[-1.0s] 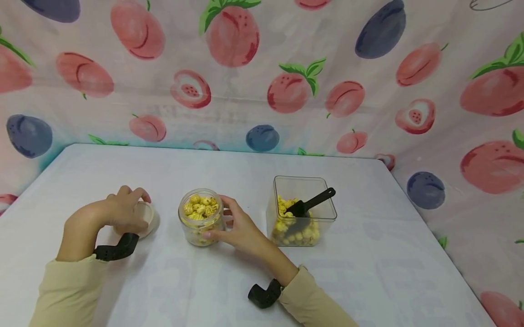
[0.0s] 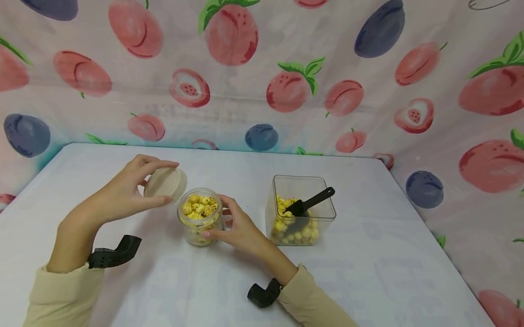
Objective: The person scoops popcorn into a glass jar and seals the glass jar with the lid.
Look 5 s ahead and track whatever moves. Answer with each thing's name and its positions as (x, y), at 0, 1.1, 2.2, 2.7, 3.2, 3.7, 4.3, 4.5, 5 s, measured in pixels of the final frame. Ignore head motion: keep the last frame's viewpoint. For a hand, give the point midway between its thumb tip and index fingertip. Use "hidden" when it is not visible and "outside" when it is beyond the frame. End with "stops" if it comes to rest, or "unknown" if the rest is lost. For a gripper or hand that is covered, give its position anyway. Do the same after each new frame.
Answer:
white round jar lid: (165, 184) (197, 201) stops
left hand: (176, 183) (209, 199) (215, 201) (214, 201) (213, 203) (209, 200) (203, 202) stops

